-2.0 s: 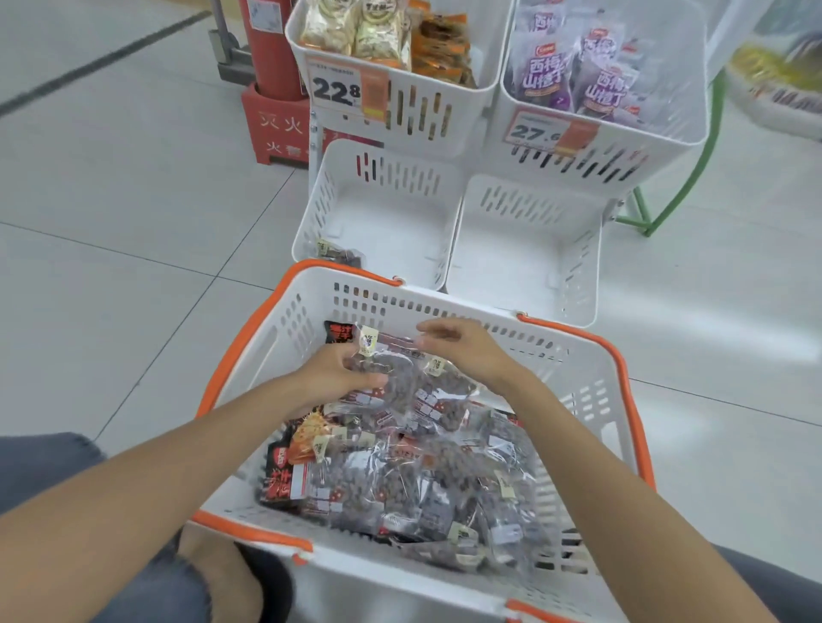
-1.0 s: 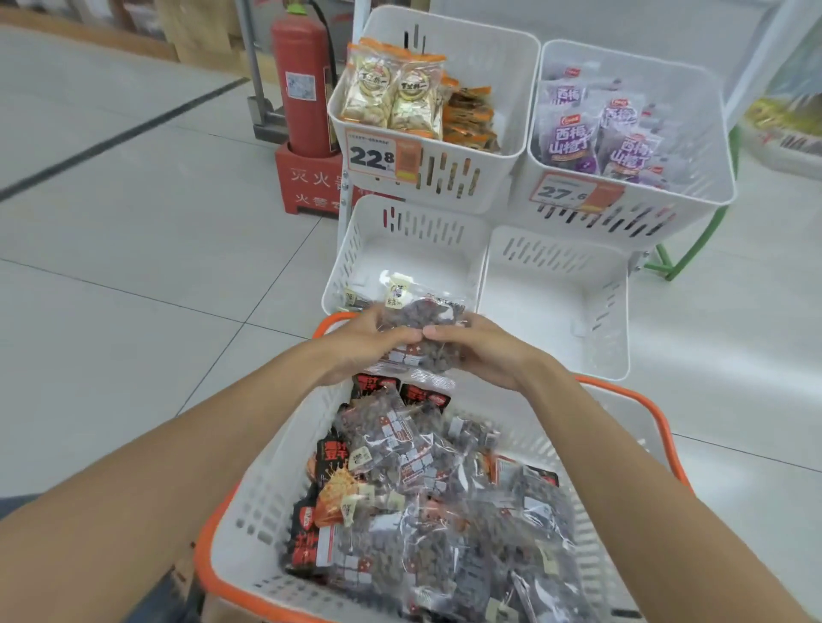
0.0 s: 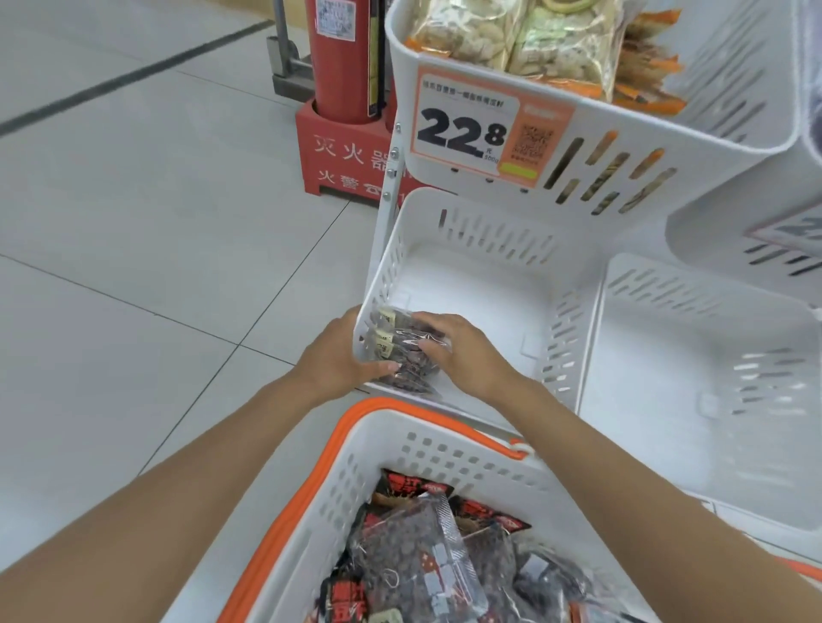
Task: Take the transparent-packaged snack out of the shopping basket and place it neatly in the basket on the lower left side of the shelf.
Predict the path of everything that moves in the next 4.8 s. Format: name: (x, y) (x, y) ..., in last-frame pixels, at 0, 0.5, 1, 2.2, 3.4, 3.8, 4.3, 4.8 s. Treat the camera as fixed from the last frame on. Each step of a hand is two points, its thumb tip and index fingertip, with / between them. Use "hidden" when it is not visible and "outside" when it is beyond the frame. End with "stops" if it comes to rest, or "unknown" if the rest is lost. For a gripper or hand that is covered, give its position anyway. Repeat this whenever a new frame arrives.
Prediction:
clear packets of dark snacks: hidden hidden (447, 588) (480, 586) (428, 294) (436, 312) stops
left hand: (406, 368)/(386, 321) (420, 345)/(391, 314) (415, 556)/(378, 498) (515, 549)/(412, 445) (422, 344)/(397, 274) (412, 329)/(382, 282) (422, 581)/(409, 538) outside/(432, 591)
right hand: (421, 341)/(414, 315) (502, 384)/(497, 359) (488, 551)/(493, 535) outside/(528, 526) (429, 300)/(430, 288) (461, 336)/(484, 281) outside/(493, 569) outside/(506, 607)

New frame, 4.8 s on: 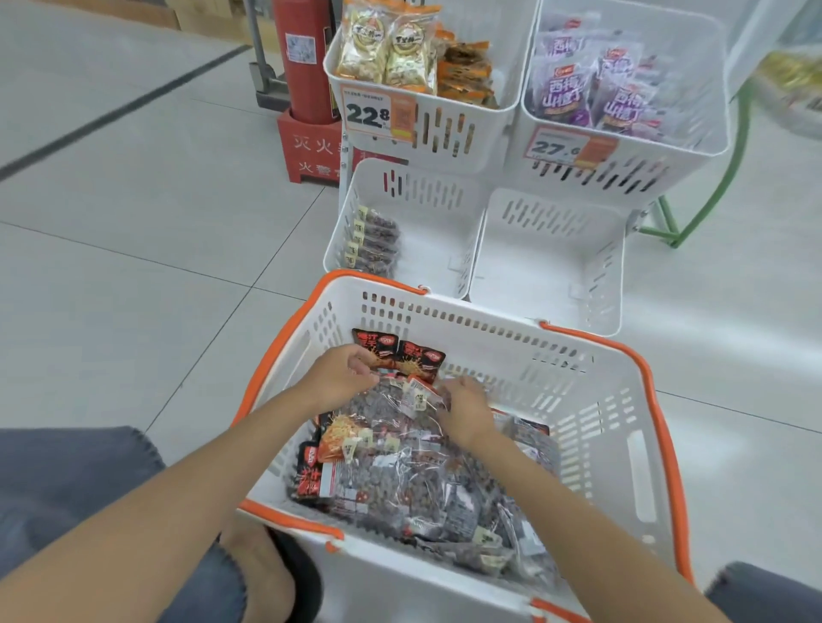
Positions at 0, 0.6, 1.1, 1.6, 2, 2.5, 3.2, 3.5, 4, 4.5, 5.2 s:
clear packets of dark snacks: (398, 401) (406, 376) (366, 331) (354, 333) (400, 316) (409, 227) (427, 227) (421, 222) (407, 202) (380, 206) (381, 208)
left hand: (379, 376)/(377, 362) (405, 351)/(401, 346) (361, 341)/(335, 312) (348, 342)/(327, 314) (406, 312)/(374, 290) (393, 228)/(374, 202) (373, 241)/(340, 202) (377, 217)/(378, 178) (372, 230)/(373, 207) (371, 229)/(364, 197) (373, 225)/(363, 202)
right hand: (434, 419)/(434, 403) (408, 348)/(408, 353) (374, 427)/(393, 370) (401, 406)/(400, 399) (408, 298)/(415, 277) (414, 228)/(419, 218) (423, 227)/(432, 214) (418, 228)/(425, 212) (403, 209)/(414, 194) (390, 208)/(388, 204) (399, 215)/(413, 198)

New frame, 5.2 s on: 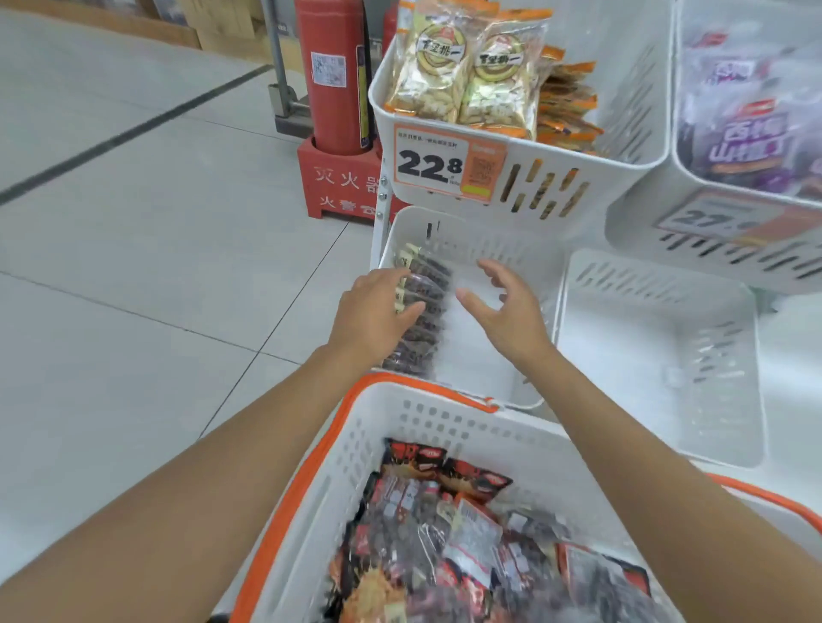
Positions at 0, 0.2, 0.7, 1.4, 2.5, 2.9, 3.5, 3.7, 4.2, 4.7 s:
clear packets of dark snacks: hidden hidden outside (403, 533) (487, 342) (468, 376) (475, 378) stops
clear packets of dark snacks: hidden hidden hidden hidden hidden hidden hidden hidden outside (539, 570)
left hand: (421, 302)/(408, 268) (454, 381)/(445, 355) (441, 609)/(424, 531) (395, 560)/(380, 496) (422, 361)/(406, 290) (411, 369)/(408, 298) (412, 331)/(413, 304) (482, 388)/(484, 377) (507, 554)/(504, 530) (545, 601)/(520, 534)
right hand: (458, 290)/(474, 264) (502, 386)/(498, 376) outside/(468, 621) outside/(444, 607) (491, 354)/(493, 334) (461, 379)/(454, 367) (481, 360)/(489, 331) (552, 454)/(544, 427) outside outside/(623, 566)

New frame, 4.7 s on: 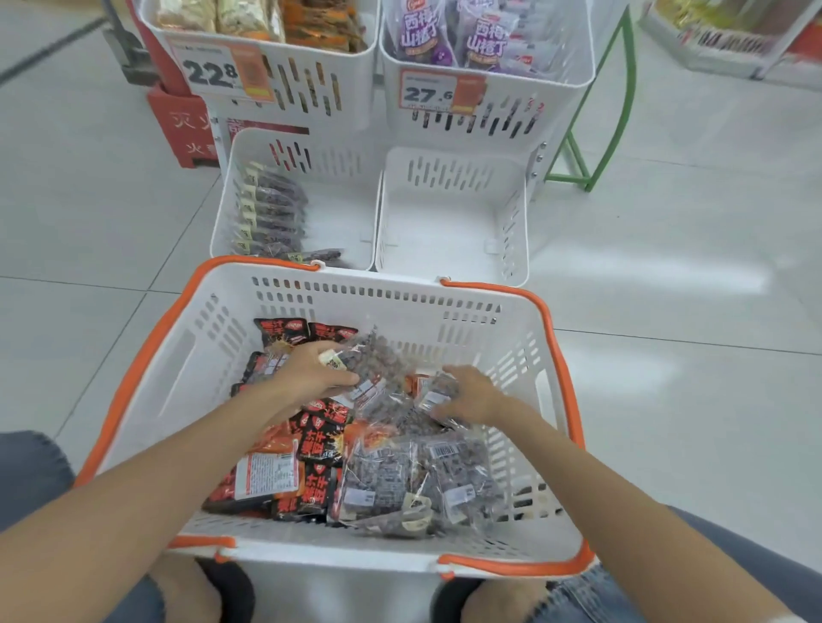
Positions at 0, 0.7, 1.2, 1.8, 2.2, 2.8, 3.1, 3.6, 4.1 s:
clear packets of dark snacks: (362, 370) (353, 338) (336, 193) (316, 241) (313, 237) (316, 243) (315, 236) stops
clear packets of dark snacks: hidden hidden hidden hidden hidden hidden hidden (382, 377) (314, 378)
left hand: (359, 381)/(349, 352) (363, 339)/(330, 316) (305, 215)/(288, 183) (287, 262)/(277, 208) (297, 243)/(296, 221) (299, 240)/(290, 216) (298, 231)/(292, 209) (296, 352)/(290, 332) (303, 378)/(292, 355)
right hand: (430, 411)/(442, 372) (371, 307)/(359, 301) (336, 208)/(340, 174) (314, 245)/(309, 224) (313, 231)/(310, 230) (314, 250)/(314, 230) (323, 239)/(324, 207) (395, 369)/(387, 366) (348, 358)/(348, 344)

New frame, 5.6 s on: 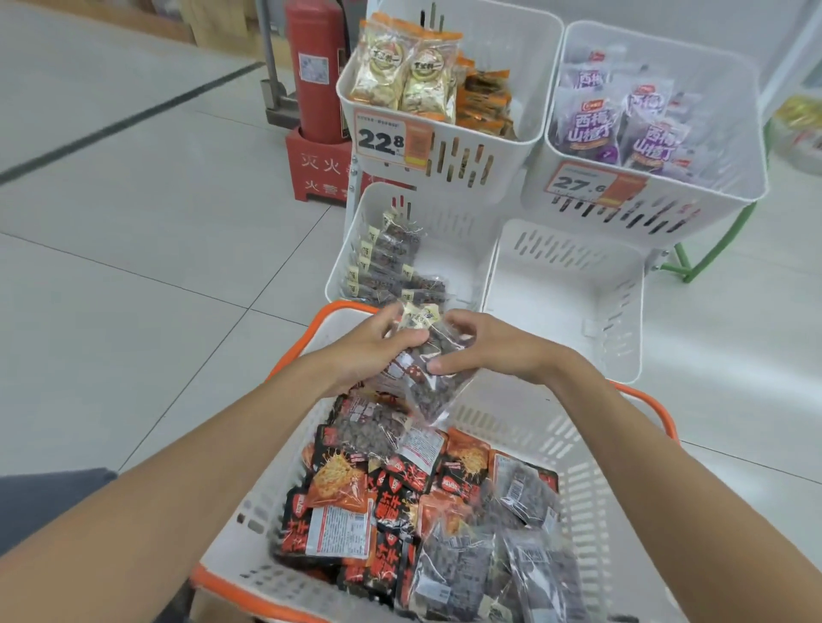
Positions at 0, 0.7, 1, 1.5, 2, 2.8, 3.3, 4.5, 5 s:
clear packets of dark snacks: (426, 361) (437, 264) (432, 274) stops
clear packets of dark snacks: (524, 493) (524, 493) (524, 493) (524, 493) (524, 493) (518, 477) (435, 409) (415, 421) (335, 339)
left hand: (427, 325)/(406, 299) (406, 284)/(403, 235) (401, 285)/(395, 243) (403, 284)/(409, 248) (408, 278)/(409, 243) (426, 427)/(429, 410) (437, 427)/(420, 417) (416, 452)/(415, 384) (360, 338)/(332, 315)
right hand: (424, 368)/(424, 336) (424, 277)/(436, 250) (427, 275)/(424, 260) (422, 277)/(424, 268) (423, 280)/(431, 258) (507, 456)/(509, 442) (467, 423)/(465, 405) (419, 390)/(407, 405) (368, 448)/(371, 419)

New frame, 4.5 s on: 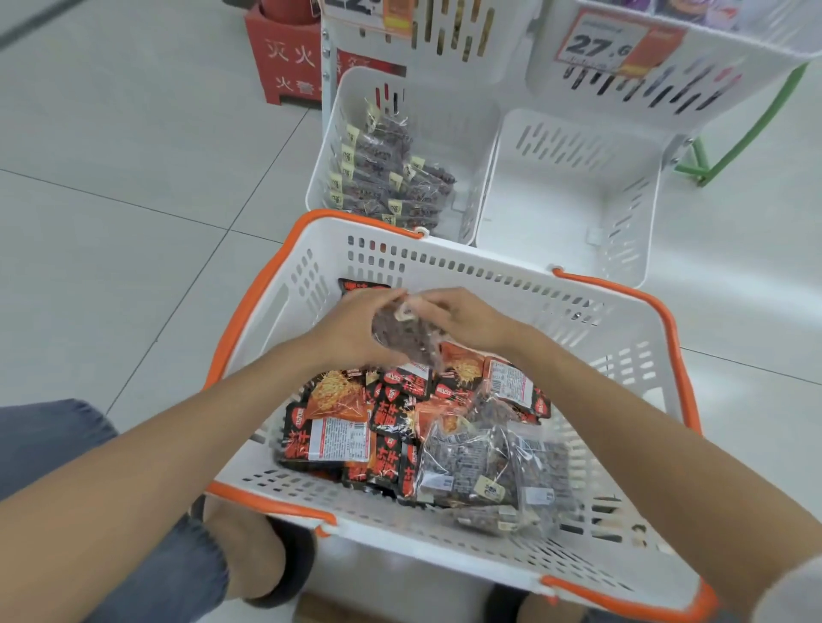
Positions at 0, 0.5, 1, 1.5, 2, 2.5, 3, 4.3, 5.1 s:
clear packets of dark snacks: (408, 333) (317, 249) (305, 217) (403, 237) (437, 161) (436, 130) (436, 152) stops
clear packet of dark snacks: hidden (355, 341) (379, 306) (404, 247) (436, 172) (429, 140) (435, 162) (423, 153) hidden
left hand: (410, 362)/(408, 297) (343, 245)/(313, 224) (320, 206)/(315, 199) (408, 272)/(397, 198) (406, 176)/(398, 116) (410, 168)/(397, 114) (402, 172)/(384, 121) (391, 164)/(382, 142) (457, 369)/(464, 343)
right hand: (411, 301)/(399, 316) (364, 363)/(365, 335) (388, 294)/(374, 269) (406, 254)/(395, 195) (448, 158)/(449, 145) (438, 143)/(455, 102) (436, 167)/(440, 134) (428, 169)/(433, 146) (537, 423)/(552, 425)

